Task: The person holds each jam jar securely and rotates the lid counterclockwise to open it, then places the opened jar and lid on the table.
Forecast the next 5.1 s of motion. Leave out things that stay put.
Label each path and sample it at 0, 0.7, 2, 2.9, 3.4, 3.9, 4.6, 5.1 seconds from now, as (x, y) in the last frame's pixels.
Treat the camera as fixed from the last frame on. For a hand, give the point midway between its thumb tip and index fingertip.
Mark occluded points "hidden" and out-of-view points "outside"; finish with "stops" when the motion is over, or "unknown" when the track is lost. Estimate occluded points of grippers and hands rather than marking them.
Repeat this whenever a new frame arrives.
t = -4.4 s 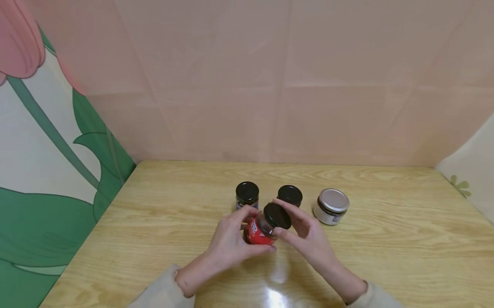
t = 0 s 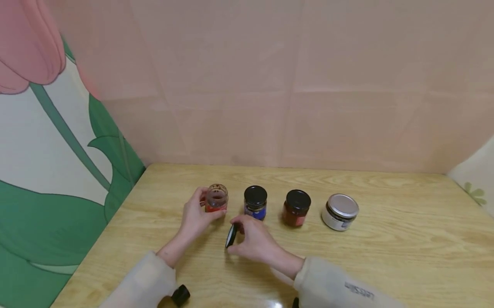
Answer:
left hand: (228, 201) (228, 200) (228, 200) (223, 191) (229, 189) (238, 190) (256, 192) (264, 195)
right hand: (239, 237) (235, 237) (234, 244) (241, 234) (250, 235) (263, 233) (280, 229) (294, 227)

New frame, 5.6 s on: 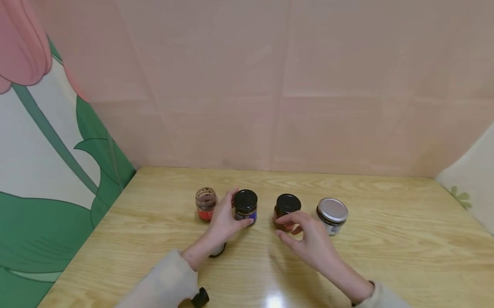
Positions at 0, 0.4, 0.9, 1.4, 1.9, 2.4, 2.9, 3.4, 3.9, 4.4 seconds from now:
black lid of blue-label jar: (245, 198) (245, 199) (245, 199) (245, 199) (244, 196) (245, 195) (256, 194) (261, 193) (264, 195) (267, 197)
left hand: (254, 204) (255, 207) (255, 212) (256, 212) (255, 209) (256, 206) (261, 208) (262, 210) (263, 212) (266, 214)
right hand: (285, 229) (286, 229) (287, 228) (285, 229) (286, 228) (285, 225) (286, 220) (287, 210) (278, 198) (277, 198)

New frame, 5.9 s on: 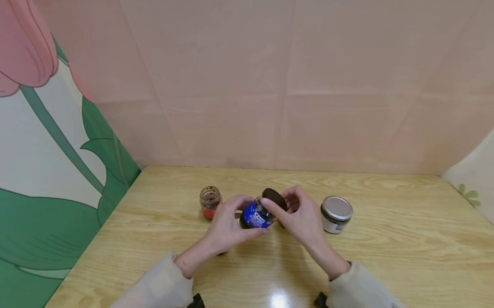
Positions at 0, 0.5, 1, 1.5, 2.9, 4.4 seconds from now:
blue-label glass jam jar: (257, 215) (257, 214) (257, 214) (256, 214) (255, 215) (248, 201)
black lid of blue-label jar: (274, 199) (273, 199) (273, 199) (272, 200) (272, 202) (275, 211)
left hand: (272, 217) (272, 217) (272, 218) (272, 218) (270, 218) (260, 205)
right hand: (283, 200) (278, 198) (282, 201) (280, 203) (278, 202) (283, 212)

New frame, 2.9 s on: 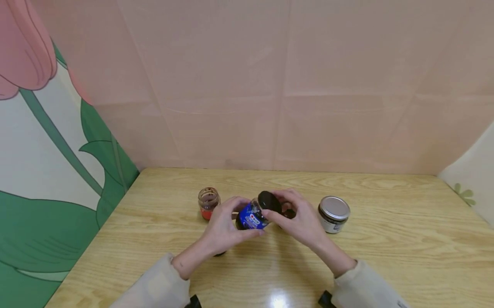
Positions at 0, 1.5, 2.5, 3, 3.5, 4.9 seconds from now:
blue-label glass jam jar: (253, 216) (247, 202) stops
black lid of blue-label jar: (270, 203) (273, 212) (262, 240) (258, 242) (258, 241) (255, 246)
left hand: (268, 218) (258, 206) (258, 203) (259, 205) stops
right hand: (276, 203) (280, 212) (269, 241) (267, 242) (266, 243) (266, 252)

